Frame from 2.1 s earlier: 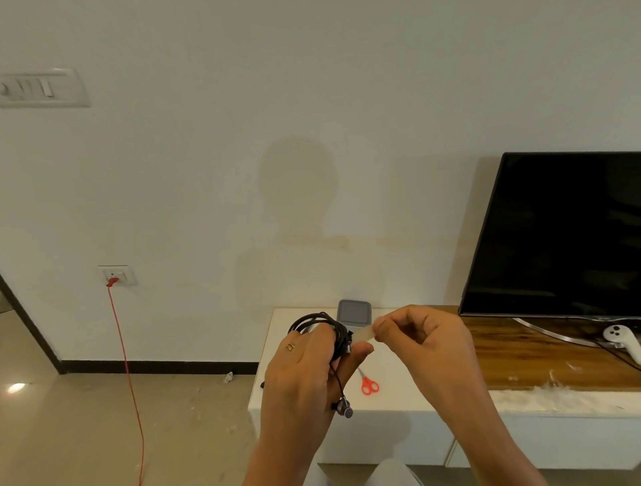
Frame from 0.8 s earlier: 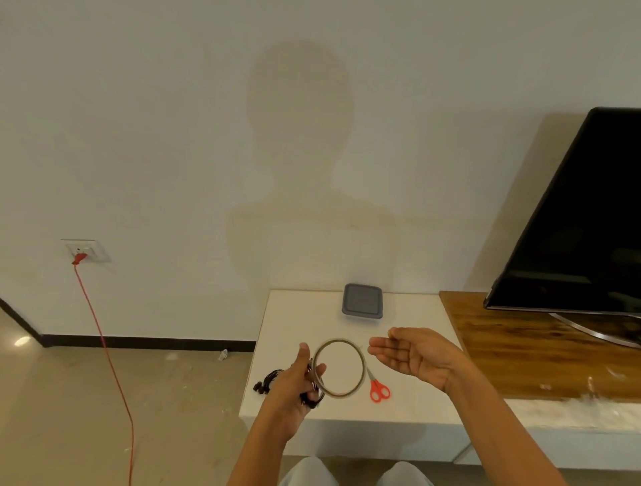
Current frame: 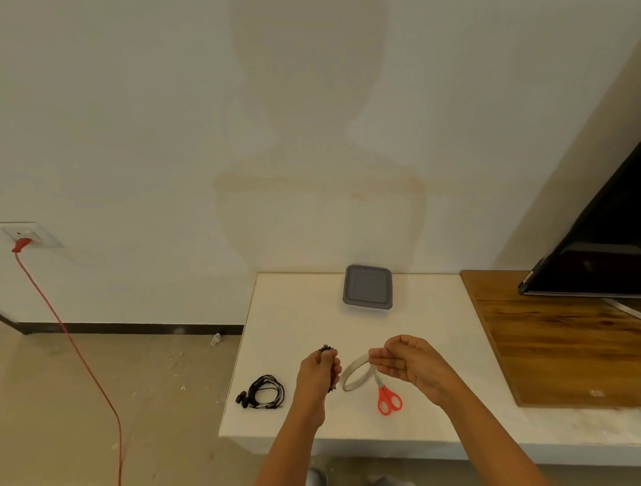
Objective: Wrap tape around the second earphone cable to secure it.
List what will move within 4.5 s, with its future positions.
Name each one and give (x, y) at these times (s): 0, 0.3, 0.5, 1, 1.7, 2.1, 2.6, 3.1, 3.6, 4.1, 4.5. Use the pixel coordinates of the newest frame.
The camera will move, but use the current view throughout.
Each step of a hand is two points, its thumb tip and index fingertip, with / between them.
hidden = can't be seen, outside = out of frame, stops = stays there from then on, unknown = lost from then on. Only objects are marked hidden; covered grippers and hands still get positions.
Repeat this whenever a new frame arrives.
coiled black earphones with silver buds: (330, 365) (345, 348) (348, 351) (345, 362) (340, 364) (339, 365) (338, 366) (326, 376) (311, 372) (314, 381) (323, 387)
roll of clear tape: (359, 372) (339, 370) (327, 368) (326, 370) (325, 371) (323, 373) (338, 379) (351, 385) (352, 377) (362, 359) (366, 366)
left hand: (329, 354)/(342, 357) (341, 356)/(355, 347) (345, 362)/(355, 353) (348, 372)/(362, 359) (356, 367)/(361, 365) (351, 368)/(355, 368) (332, 366)/(352, 365) (319, 368)/(337, 362) (306, 377)/(325, 376) (311, 386)/(328, 382) (321, 394)/(338, 390)
right hand: (385, 345)/(378, 351) (363, 357)/(357, 361) (357, 361)/(351, 366) (353, 356)/(350, 359) (360, 353)/(345, 359) (359, 351)/(356, 358) (357, 371)/(347, 367) (357, 375)/(350, 371) (345, 374)/(341, 363) (352, 391)/(348, 371) (365, 388)/(355, 370)

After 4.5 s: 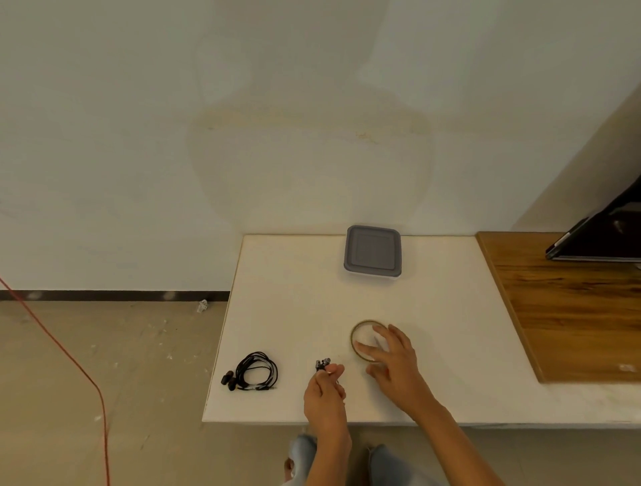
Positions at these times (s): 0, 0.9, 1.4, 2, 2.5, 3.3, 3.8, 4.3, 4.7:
coiled black earphones with silver buds: (322, 367) (324, 366) (321, 366) (321, 368) (316, 367) (318, 357) (340, 357) (356, 379) (377, 374)
red-handled scissors: hidden (410, 386) (369, 407) (357, 377) (358, 376) (371, 387) stops
left hand: (321, 374)/(340, 370) (322, 372)/(339, 366) (319, 374)/(338, 367) (317, 372)/(335, 366) (313, 371)/(331, 366) (313, 342)/(341, 337) (343, 362)/(370, 344) (362, 385)/(403, 385) (375, 390)/(414, 389)
right hand: (370, 366)/(359, 346) (409, 386)/(414, 384) (371, 426)/(368, 422) (350, 366)/(349, 387) (352, 379)/(354, 390) (372, 343)/(350, 338) (373, 365)/(357, 369) (386, 383)/(373, 424) (391, 376)/(384, 399)

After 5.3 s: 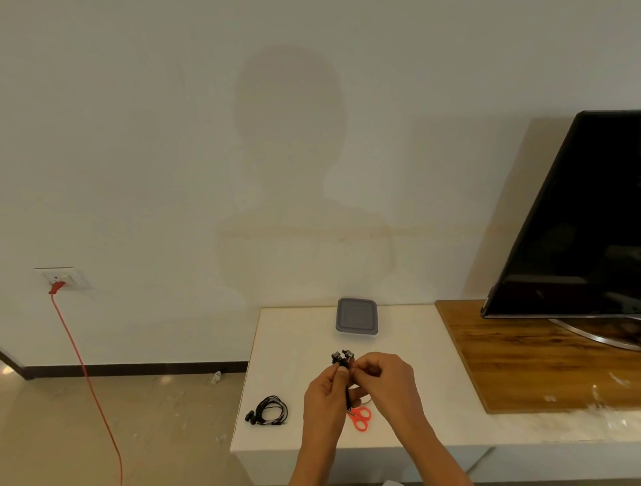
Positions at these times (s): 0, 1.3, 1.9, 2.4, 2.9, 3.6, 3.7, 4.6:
coiled black earphones with silver buds: (345, 365) (354, 392) (354, 384) (358, 392) (365, 393) (357, 384) stops
left hand: (342, 368)/(359, 363) (353, 382)/(363, 399) (351, 382)/(359, 379) (360, 392)/(357, 396) (359, 381)/(365, 391) (338, 389)/(346, 371) (340, 388)/(344, 370) (346, 373)/(335, 361)
right hand: (351, 366)/(348, 371) (355, 379)/(348, 390) (359, 373)/(358, 393) (366, 380)/(356, 391) (362, 378)/(361, 394) (360, 374)/(355, 374) (360, 374)/(353, 375) (356, 368)/(356, 371)

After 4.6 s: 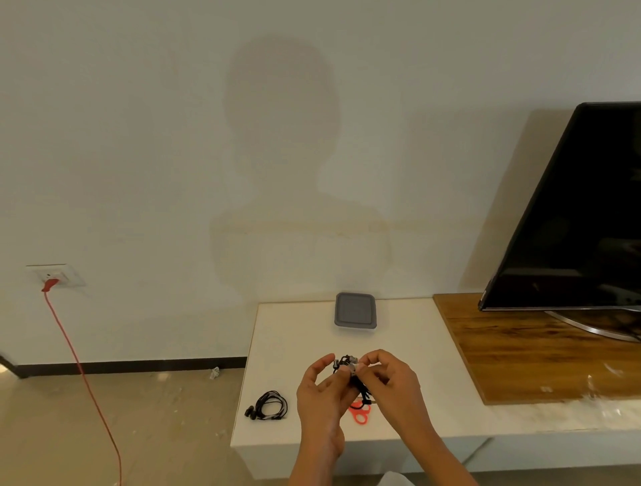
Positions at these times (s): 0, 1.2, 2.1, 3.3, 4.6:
coiled black earphones with silver buds: (355, 379) (340, 370) (345, 376) (351, 379) (349, 396)
left hand: (347, 369)/(336, 356) (337, 365)/(327, 352) (341, 375)/(338, 355) (354, 375)/(319, 363) (345, 372)/(351, 370)
right hand: (356, 363)/(357, 366) (344, 370)/(341, 362) (349, 369)/(350, 383) (355, 371)/(353, 369) (359, 364)/(353, 368)

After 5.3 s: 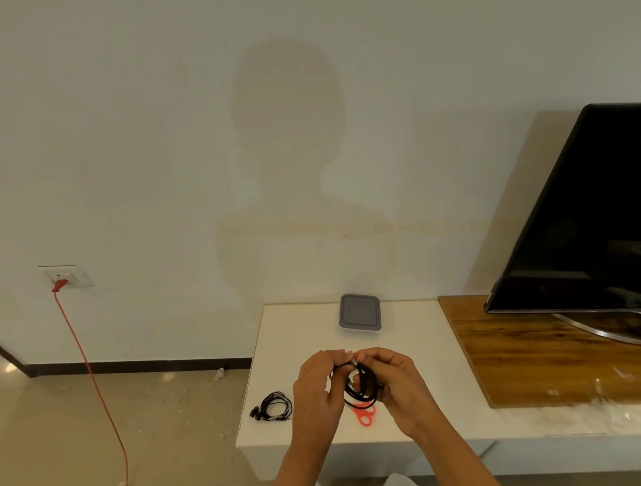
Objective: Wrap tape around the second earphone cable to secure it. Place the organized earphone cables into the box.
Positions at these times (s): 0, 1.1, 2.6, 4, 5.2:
coiled black earphones with silver buds: (358, 385) (353, 392) (308, 372) stops
grey square lid: (361, 312) (361, 312) (361, 312) (361, 312) (359, 355)
clear plastic box: (361, 331) (361, 331) (361, 331) (361, 331) (350, 374)
left hand: (345, 364)/(350, 353) (348, 380)/(351, 370) (301, 366)/(297, 366) (340, 408)/(337, 402) (339, 385)/(343, 376)
right hand: (361, 356)/(350, 359) (348, 375)/(348, 385) (314, 363)/(316, 359) (352, 328)/(361, 309) (337, 360)/(349, 359)

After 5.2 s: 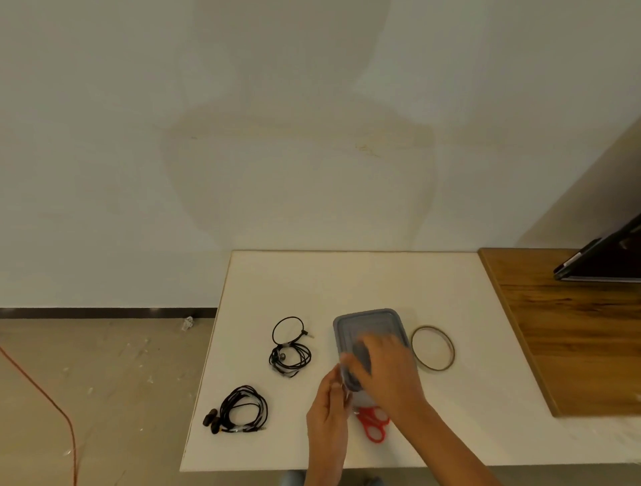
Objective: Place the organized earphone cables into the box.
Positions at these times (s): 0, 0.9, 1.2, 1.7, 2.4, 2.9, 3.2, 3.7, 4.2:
coiled black earphones with silver buds: (289, 354) (289, 354) (289, 354) (289, 354) (286, 358) (292, 369) (299, 360) (356, 335) (365, 336)
grey square lid: (371, 341) (375, 317) (468, 334) (500, 385) stops
clear plastic box: (361, 389) (351, 349) (361, 337) stops
left hand: (338, 384)/(345, 369) (346, 394)/(327, 360) (345, 392)/(324, 359) (326, 388)/(317, 362) (272, 333)/(273, 353) (281, 356)/(286, 359) (283, 341)/(298, 345) (342, 327)/(349, 335) (340, 334)/(349, 340)
right hand: (339, 354)/(356, 345) (370, 322)/(369, 303) (522, 354)/(509, 338) (521, 408)/(529, 391) (299, 345)/(288, 336) (298, 373)/(296, 355) (298, 354)/(295, 346) (374, 329)/(371, 327) (382, 332)/(374, 340)

